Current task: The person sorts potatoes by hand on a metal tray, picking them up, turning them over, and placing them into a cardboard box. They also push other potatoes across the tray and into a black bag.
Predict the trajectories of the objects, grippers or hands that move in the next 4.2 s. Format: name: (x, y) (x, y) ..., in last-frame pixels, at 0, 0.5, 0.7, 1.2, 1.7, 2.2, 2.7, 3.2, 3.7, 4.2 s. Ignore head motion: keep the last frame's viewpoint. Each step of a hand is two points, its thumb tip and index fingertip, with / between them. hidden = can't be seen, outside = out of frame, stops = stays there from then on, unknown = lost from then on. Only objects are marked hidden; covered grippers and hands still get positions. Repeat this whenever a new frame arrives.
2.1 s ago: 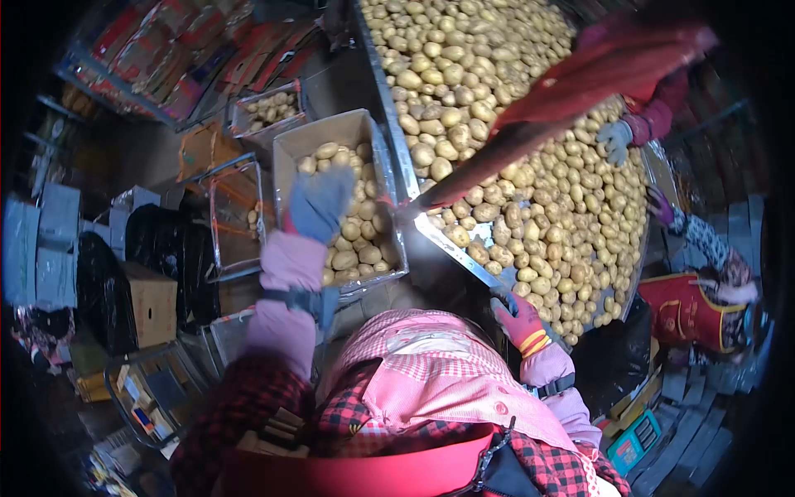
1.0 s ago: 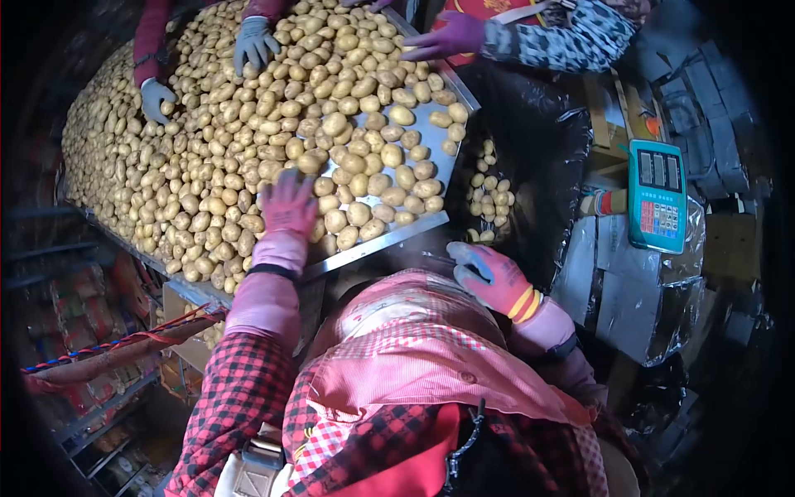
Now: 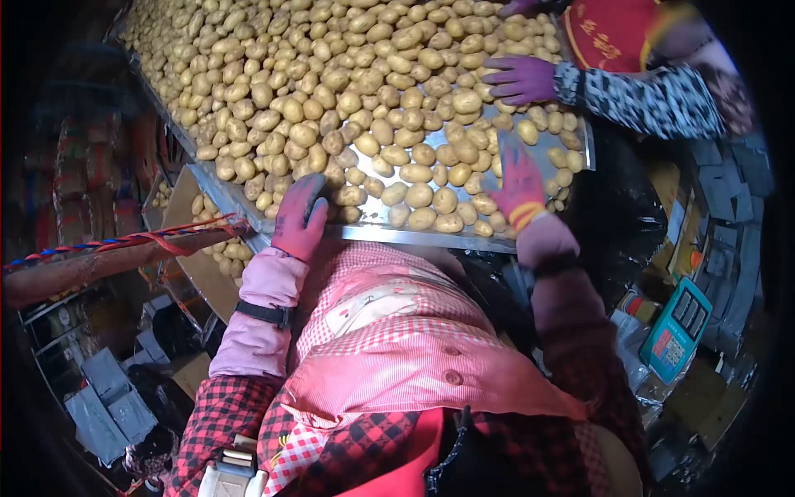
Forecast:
round pale potato: hidden hidden hidden hidden (355, 166) (331, 205) (343, 220) (306, 202) hidden hidden
round yellow potato: hidden hidden hidden hidden hidden (421, 162) (388, 176) (366, 196) (282, 259) hidden
left hand: (322, 205)/(319, 179) (378, 237)/(392, 219) (362, 151)/(357, 135) (424, 202)/(443, 187) (343, 159)/(377, 156) (311, 177)/(349, 174) (312, 191)/(358, 186) (259, 220)/(296, 196) (296, 257)/(289, 231) (179, 307)/(178, 293)
right hand: (489, 184)/(504, 138) (322, 183)/(322, 135) (466, 220)/(465, 191) (517, 218)/(527, 194) (457, 182)/(452, 157) (407, 190)/(410, 155) (382, 205)/(377, 168) (369, 199)/(356, 208) (372, 186)/(341, 198) (371, 197)/(357, 201)

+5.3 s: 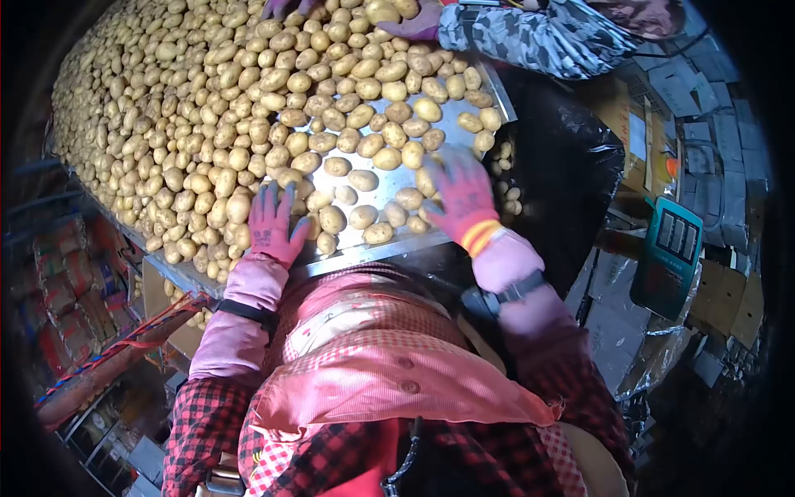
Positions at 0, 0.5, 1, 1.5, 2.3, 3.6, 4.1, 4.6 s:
left hand: (304, 222)/(292, 186) (364, 244)/(370, 208) (296, 240)/(287, 205) (357, 238)/(359, 198) (266, 173)/(243, 145) (293, 199)/(305, 188) (263, 204)/(283, 194) (238, 211)/(262, 196)
right hand: (427, 206)/(430, 158) (395, 141)/(396, 103) (378, 84)/(382, 57) (418, 151)/(437, 124) (392, 195)/(385, 158) (325, 176)/(309, 144) (360, 146)/(350, 115) (324, 116)/(321, 102)

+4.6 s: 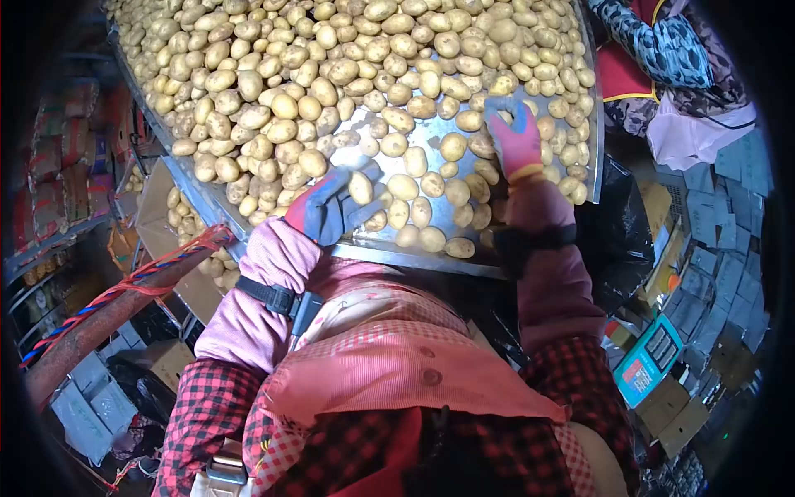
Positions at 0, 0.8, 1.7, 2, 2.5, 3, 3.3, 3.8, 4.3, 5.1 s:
pair of oval potatoes: (360, 188) (371, 192) (367, 241) (326, 274) (248, 308) (172, 284) hidden hidden hidden hidden
handful of small potatoes: (504, 118) (531, 174) (464, 224) (427, 233) (407, 187) (389, 149) (380, 131) (229, 339) hidden hidden
left hand: (343, 169)/(369, 162) (369, 205)/(378, 169) (337, 225)/(374, 204) (285, 264)/(321, 233) (229, 308)/(241, 275) (176, 288)/(170, 272) (182, 284)/(176, 265) (206, 326)/(225, 312) (206, 368)/(212, 357) (407, 248)/(423, 218)
right hand: (474, 119)/(476, 103) (522, 166)/(517, 150) (443, 227)/(436, 208) (416, 241)/(410, 221) (363, 144)/(375, 116) (375, 138)/(392, 114) (360, 136)/(373, 120) (241, 355)/(210, 344) (308, 329)/(290, 311) (543, 309)/(559, 288)

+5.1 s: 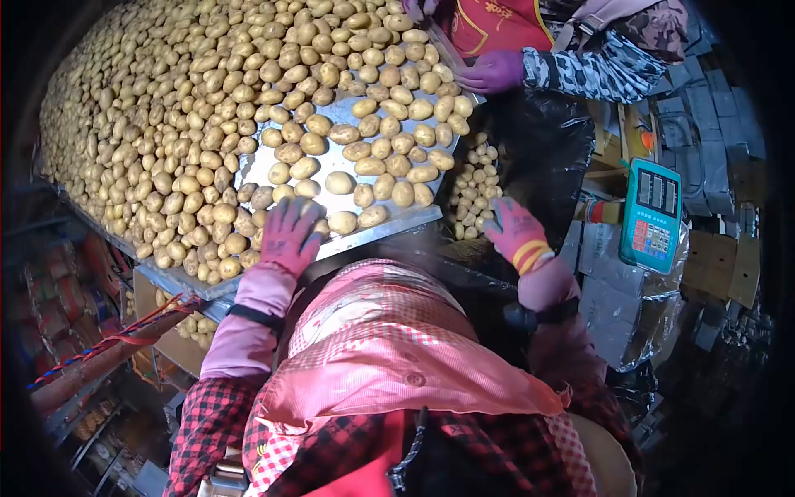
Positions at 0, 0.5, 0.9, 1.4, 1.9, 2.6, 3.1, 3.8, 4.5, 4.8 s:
small potato: hidden hidden hidden (228, 307) (246, 394) hidden hidden hidden hidden hidden
left hand: (317, 239)/(315, 207) (294, 247)/(288, 218) (308, 234)/(301, 206) (223, 297)/(230, 281) (232, 394)/(235, 386) (220, 364)/(215, 360) (264, 250)/(239, 217) (281, 243)/(265, 206) (290, 231)/(278, 192) (317, 232)/(307, 191)
right hand: (483, 224)/(488, 197) (446, 190)/(444, 173) (414, 163)/(421, 145) (380, 150)/(384, 114) (332, 146)/(324, 114) (435, 171)/(440, 138) (448, 161)/(451, 138) (342, 80)/(355, 46) (385, 155)/(384, 125) (370, 198)/(361, 164)

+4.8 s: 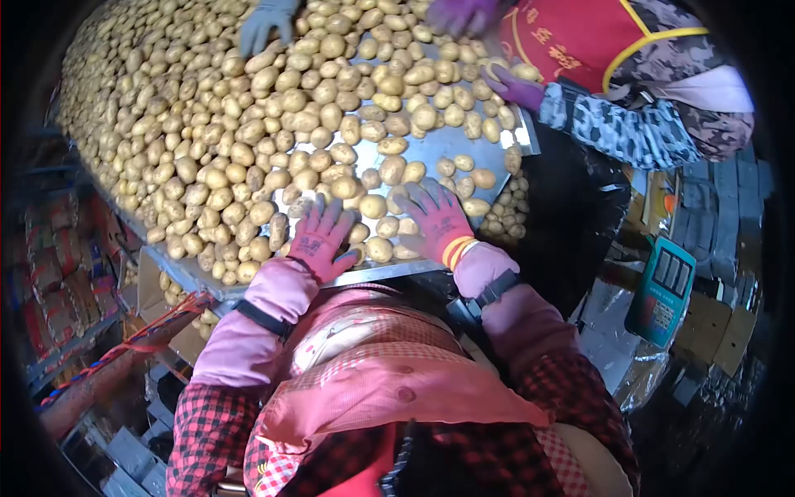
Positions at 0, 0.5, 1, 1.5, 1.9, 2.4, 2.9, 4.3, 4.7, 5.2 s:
blemished brown potatoes: hidden hidden hidden hidden hidden hidden hidden (309, 267) (317, 256) (279, 265)
left hand: (352, 259)/(349, 214) (319, 257)/(316, 218) (366, 249)/(361, 200) (331, 257)/(315, 213) (359, 209)/(355, 166) (308, 271)/(300, 237) (320, 214)/(351, 211) (221, 385)/(227, 371) (215, 342)/(205, 338) (191, 350)/(196, 329)
right hand: (412, 234)/(410, 198) (429, 158)/(428, 137) (482, 181)/(491, 153) (446, 216)/(449, 176) (484, 235)/(492, 204) (484, 172)/(482, 136) (419, 216)/(422, 188) (322, 271)/(299, 252) (324, 260)/(312, 246) (270, 285)/(269, 254)

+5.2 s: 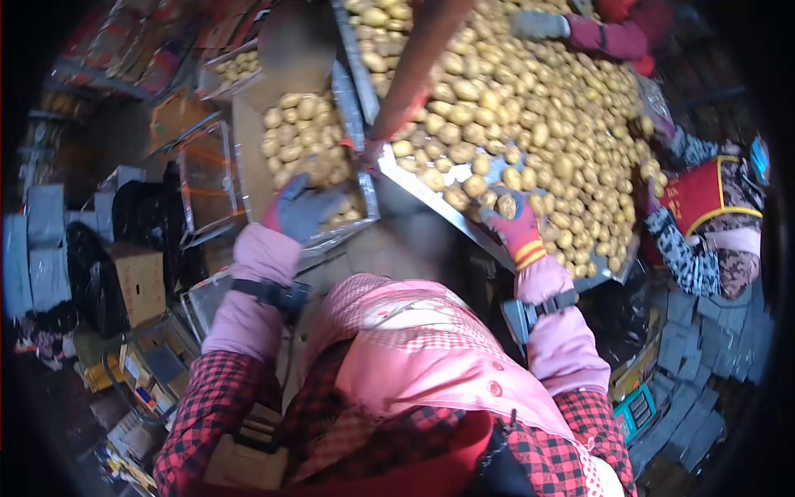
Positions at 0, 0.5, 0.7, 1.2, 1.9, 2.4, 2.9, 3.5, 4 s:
blemished brown potatoes: (506, 206) (294, 230) (177, 214) hidden hidden hidden hidden hidden hidden
left hand: (305, 177)/(325, 166) (274, 213)/(293, 200) (168, 206)/(174, 212) (376, 193)/(397, 181) (498, 185)/(499, 142) (467, 167)/(471, 128) (467, 166)/(469, 128) (470, 169)/(472, 133) (543, 229)/(559, 208)
right hand: (481, 211)/(495, 190) (308, 281)/(274, 219) (353, 262)/(344, 207) (458, 298)/(468, 263) (573, 314)/(585, 305) (586, 245)/(611, 237) (572, 142)/(597, 144) (547, 224)/(575, 213) (569, 275)/(583, 258)

